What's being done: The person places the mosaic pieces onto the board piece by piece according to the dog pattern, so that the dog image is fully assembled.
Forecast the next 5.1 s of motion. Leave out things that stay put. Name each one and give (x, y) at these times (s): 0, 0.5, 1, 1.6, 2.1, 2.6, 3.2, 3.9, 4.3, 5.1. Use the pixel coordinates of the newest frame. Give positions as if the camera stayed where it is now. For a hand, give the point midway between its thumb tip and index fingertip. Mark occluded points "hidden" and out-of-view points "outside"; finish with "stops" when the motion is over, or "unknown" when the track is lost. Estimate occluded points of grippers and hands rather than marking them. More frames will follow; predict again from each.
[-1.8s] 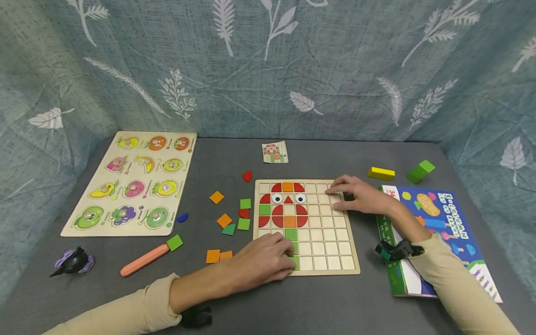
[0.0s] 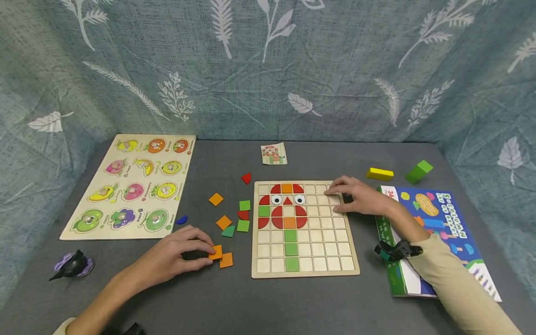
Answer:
orange square tile: (215, 252) (275, 238) (304, 235) stops
orange square tile: (216, 199) (216, 199) (216, 199) (216, 199) (216, 199) (216, 199) (287, 235) (308, 251) stops
left hand: (205, 258) (263, 242) (293, 237) (292, 239) (215, 199) (211, 199) (277, 237) (297, 254) (295, 255) (214, 227)

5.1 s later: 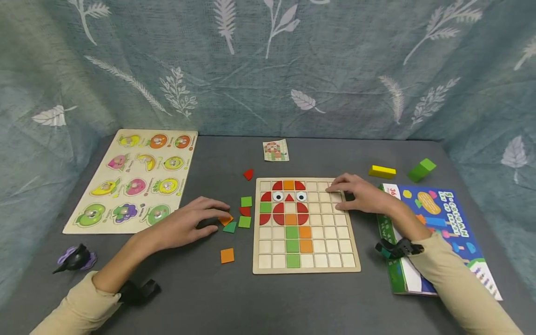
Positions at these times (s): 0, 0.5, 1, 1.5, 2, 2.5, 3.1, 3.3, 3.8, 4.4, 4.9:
orange square tile: (226, 220) (226, 220) (282, 222) (319, 233) stops
orange square tile: (227, 255) (227, 255) (227, 255) (227, 255) (227, 255) (227, 255) (227, 255) (228, 255) (250, 245) (320, 248) (322, 248)
left hand: (216, 223) (218, 221) (271, 225) (307, 237) (309, 237) (238, 246) (218, 257) (218, 258) (239, 250) (305, 246) (309, 247)

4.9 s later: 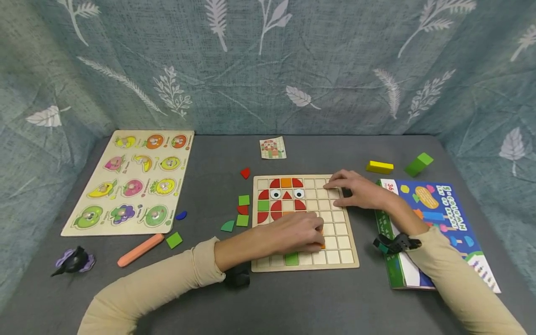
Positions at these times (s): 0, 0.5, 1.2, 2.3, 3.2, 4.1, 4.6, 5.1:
teal quarter-circle tile: (228, 226) (228, 226) (228, 226) (229, 227) (331, 229) stops
left hand: (307, 244) (271, 230) (224, 194) (224, 230) (318, 231) (317, 232) (305, 229) (185, 237)

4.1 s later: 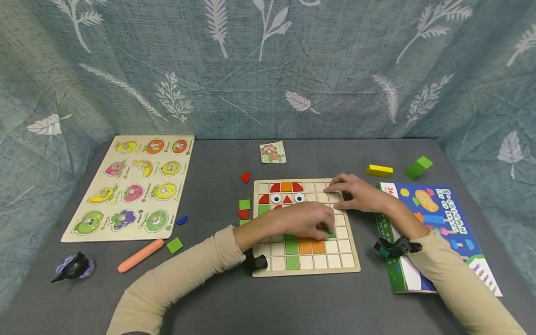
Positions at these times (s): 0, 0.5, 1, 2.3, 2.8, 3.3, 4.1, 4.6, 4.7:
green square tile: (175, 245) (175, 245) (175, 245) (234, 239) (326, 250) (333, 248) stops
left hand: (318, 235) (306, 233) (186, 241) (227, 244) (309, 251) (318, 248) (250, 224) (234, 229) (232, 234)

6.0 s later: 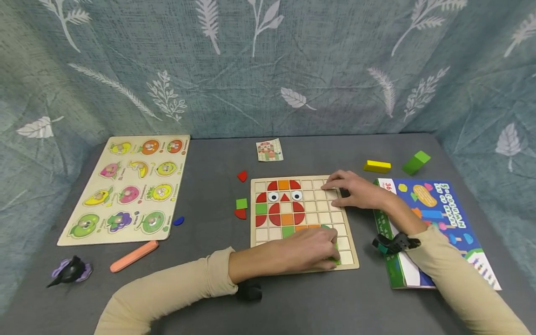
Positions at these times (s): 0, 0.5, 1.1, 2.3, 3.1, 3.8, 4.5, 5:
blue half-circle tile: (178, 221) (178, 221) (178, 221) (180, 221) (256, 218) (242, 210) (344, 229) (341, 229)
left hand: (322, 261) (320, 260) (255, 209) (175, 220) (248, 218) (238, 210) (329, 230) (327, 230)

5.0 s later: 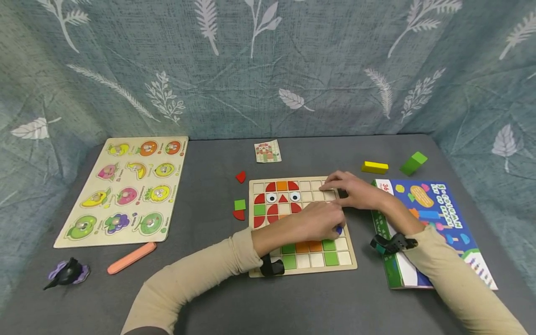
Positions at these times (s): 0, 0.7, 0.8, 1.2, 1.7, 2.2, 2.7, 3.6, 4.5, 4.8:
red quarter-circle tile: (241, 177) (241, 177) (241, 177) (241, 177) (241, 177) (240, 180) (244, 176) (307, 197) stops
left hand: (325, 231) (267, 208) (246, 205) (221, 212) (227, 186) (234, 180) (239, 179) (296, 199) (238, 204) (225, 210)

